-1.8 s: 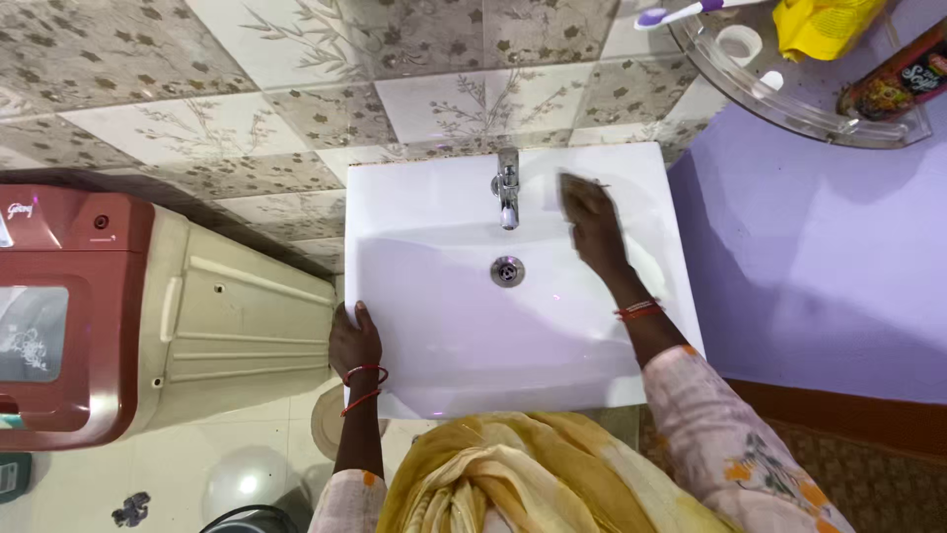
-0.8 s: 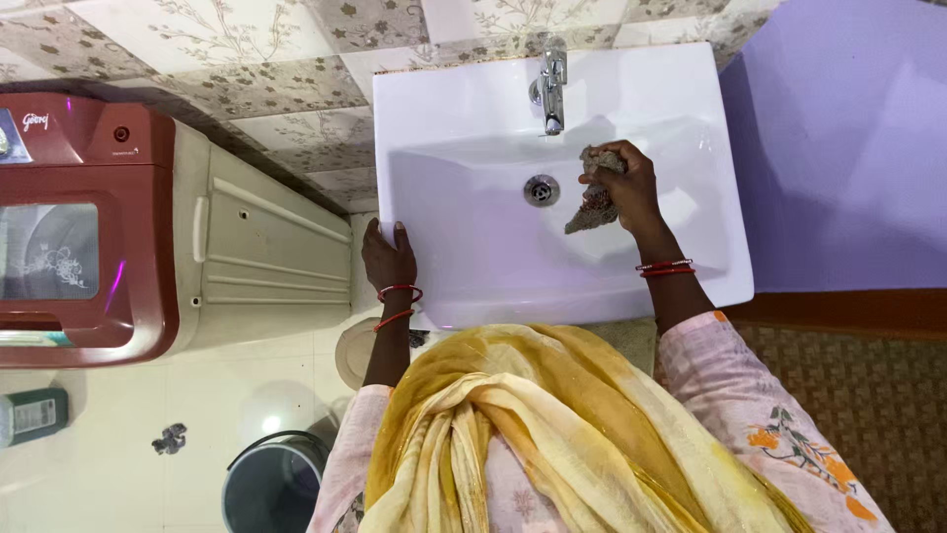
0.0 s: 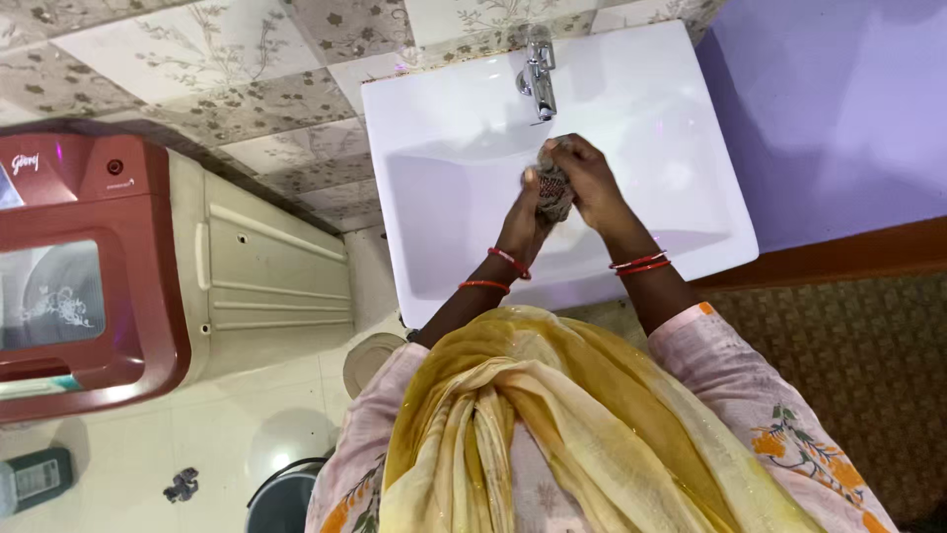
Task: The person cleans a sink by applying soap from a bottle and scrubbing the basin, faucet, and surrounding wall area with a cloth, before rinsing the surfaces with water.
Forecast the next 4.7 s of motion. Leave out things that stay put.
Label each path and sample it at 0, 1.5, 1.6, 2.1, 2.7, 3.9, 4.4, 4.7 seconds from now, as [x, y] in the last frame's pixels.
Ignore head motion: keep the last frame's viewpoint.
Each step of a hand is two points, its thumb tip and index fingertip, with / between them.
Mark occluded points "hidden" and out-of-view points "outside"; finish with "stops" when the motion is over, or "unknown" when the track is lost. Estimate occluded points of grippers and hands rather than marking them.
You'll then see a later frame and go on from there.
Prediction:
grey-brown cleaning cloth: [555, 184] [668, 178] [622, 204] [623, 184] [607, 224] [456, 246] [584, 208] [423, 221]
left hand: [528, 175]/[554, 178] [447, 196]/[408, 169] [434, 205]/[395, 177] [415, 231]/[366, 210] [414, 228]/[365, 210] [406, 224]/[368, 216] [400, 234]/[371, 222] [395, 238]/[365, 226]
right hand: [555, 142]/[551, 150] [642, 194]/[658, 166] [626, 214]/[629, 188] [638, 176]/[638, 170] [665, 188]/[655, 182] [461, 276]/[441, 245] [573, 246]/[560, 202] [437, 255]/[416, 220]

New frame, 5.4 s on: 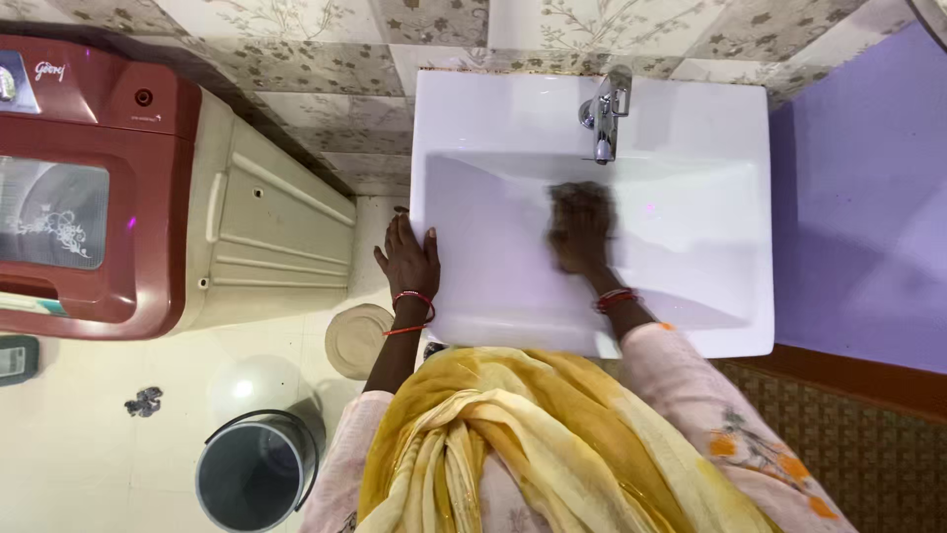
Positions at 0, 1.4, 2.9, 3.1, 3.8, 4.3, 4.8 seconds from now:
grey-brown cleaning cloth: [582, 212] [665, 253] [543, 302] [714, 302] [644, 298] [792, 266] [513, 297]
left hand: [431, 231]/[401, 213] [431, 227]/[406, 210] [448, 221]/[424, 207] [463, 230]/[431, 207] [490, 227]/[454, 204] [474, 231]/[441, 207] [456, 225]/[441, 207]
right hand: [557, 235]/[566, 195] [639, 285]/[626, 264] [530, 315]/[527, 306] [674, 293]/[683, 284] [611, 303]/[626, 287] [776, 292]/[778, 267] [493, 316]/[496, 301]

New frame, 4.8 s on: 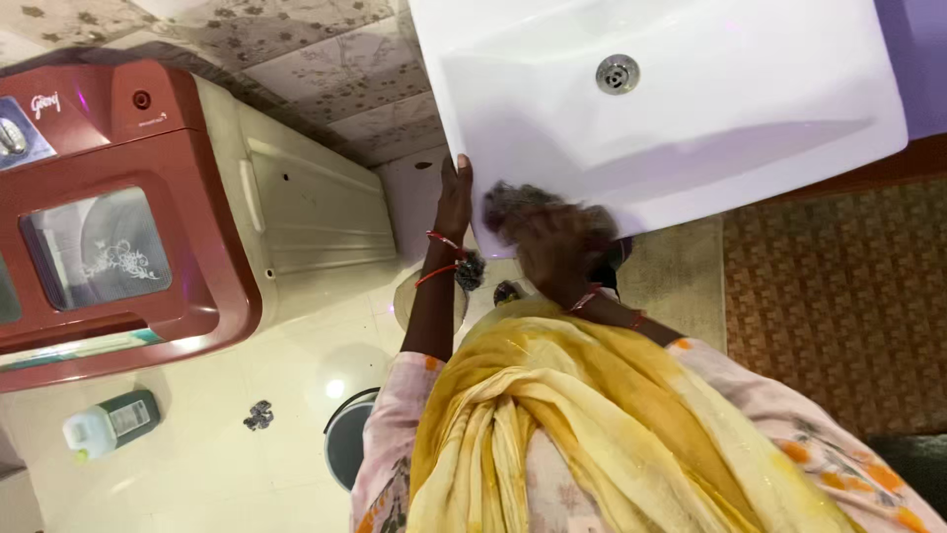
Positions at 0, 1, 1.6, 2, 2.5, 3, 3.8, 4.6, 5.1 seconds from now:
grey-brown cleaning cloth: [539, 219] [502, 217] [469, 82] [658, 76] [426, 65] outside outside outside outside
left hand: [463, 160]/[445, 148] [431, 200]/[428, 180] [454, 173]/[425, 152] [471, 170]/[433, 148] [463, 171]/[428, 146] [461, 168]/[424, 147] [459, 175]/[424, 153] [458, 176]/[427, 152] [461, 180]/[431, 157]
right hand: [523, 244]/[523, 228] [503, 256]/[480, 226] [474, 120]/[464, 82] [618, 114]/[620, 71] [438, 93]/[407, 69] outside [489, 7]/outside [715, 23]/outside outside

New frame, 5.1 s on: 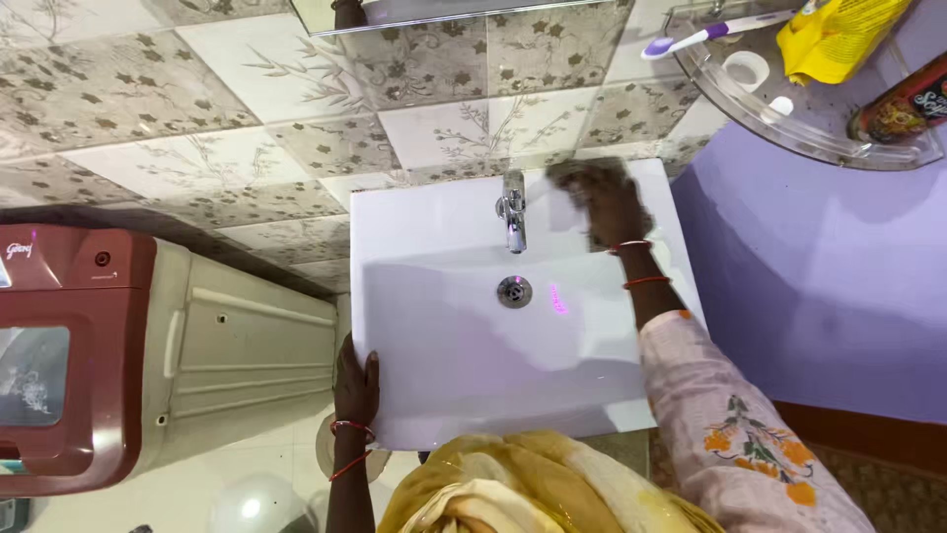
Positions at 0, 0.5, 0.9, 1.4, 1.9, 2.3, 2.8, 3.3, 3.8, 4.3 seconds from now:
grey-brown cleaning cloth: [595, 187] [566, 198] [571, 192] [657, 239] [685, 328] [672, 200] [688, 314] [600, 358] [571, 359] [572, 370]
left hand: [373, 354]/[350, 332] [370, 347]/[348, 330] [376, 350]/[353, 333] [372, 342]/[350, 327] [369, 337]/[344, 323] [383, 343]/[362, 326] [378, 326]/[357, 311] [390, 325]/[363, 309] [387, 337]/[359, 322] [388, 333]/[362, 318]
right hand: [589, 202]/[578, 183] [546, 198]/[544, 181] [562, 204]/[553, 184] [662, 222]/[667, 205] [690, 290]/[702, 285] [663, 192]/[683, 174] [687, 303]/[701, 294] [567, 378]/[574, 367] [552, 371]/[553, 354] [532, 379]/[541, 382]

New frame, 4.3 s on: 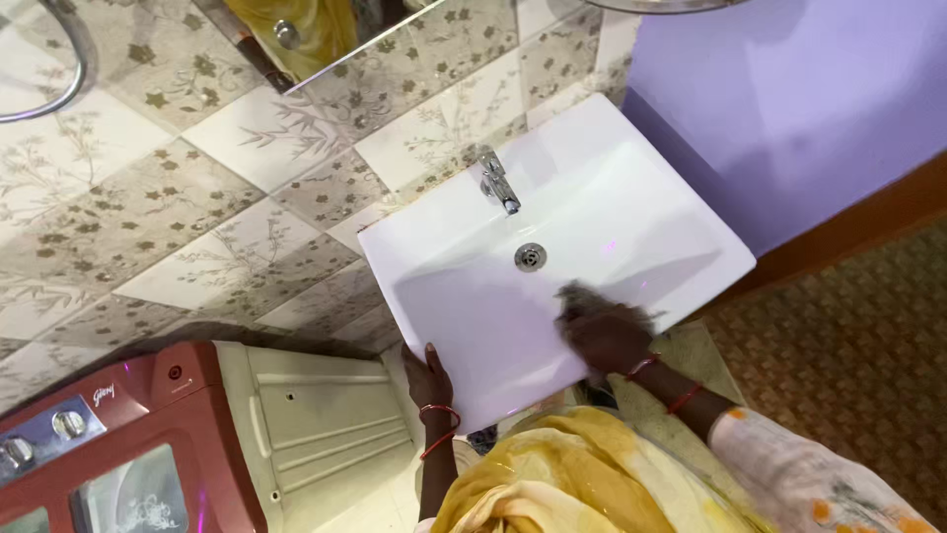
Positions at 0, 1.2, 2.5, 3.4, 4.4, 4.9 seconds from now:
grey-brown cleaning cloth: [598, 312] [546, 340] [501, 316] [487, 328] [510, 272] [610, 227]
left hand: [428, 348]/[401, 343] [425, 368]/[403, 360] [429, 353]/[406, 350] [421, 357]/[404, 351] stops
right hand: [564, 332]/[575, 335] [522, 356]/[530, 331] [530, 343]/[504, 340] [514, 366]/[491, 350] [516, 300]/[500, 273] [628, 256]/[594, 211]

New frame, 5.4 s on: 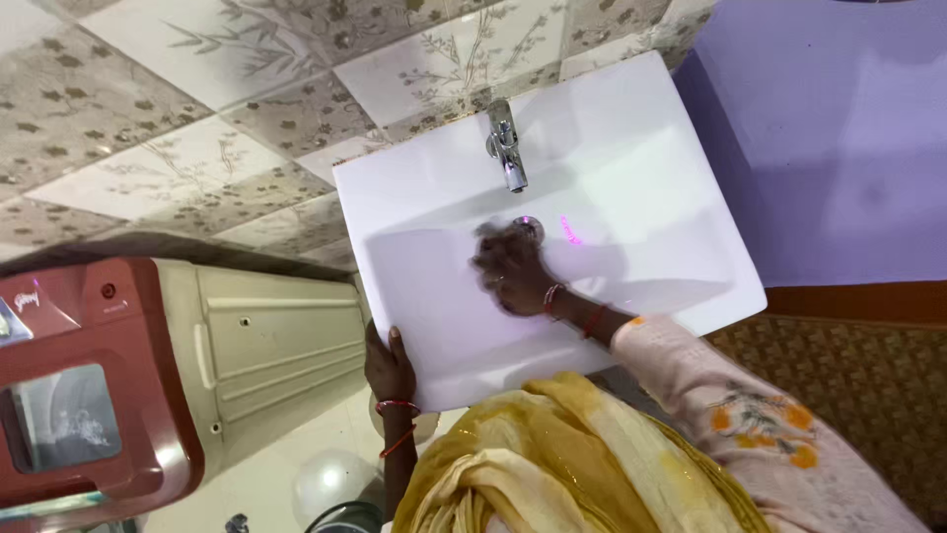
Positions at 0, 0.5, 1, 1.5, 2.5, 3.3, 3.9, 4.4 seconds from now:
grey-brown cleaning cloth: [503, 252] [614, 190] [527, 214] [580, 202] [643, 77] [667, 94] [726, 303] [675, 133]
right hand: [499, 283]/[484, 272] [599, 218]/[585, 194] [506, 240]/[513, 211] [577, 219]/[556, 198] [624, 112]/[606, 91] [661, 95]/[670, 79] [723, 265]/[731, 258] [668, 106]/[667, 118]

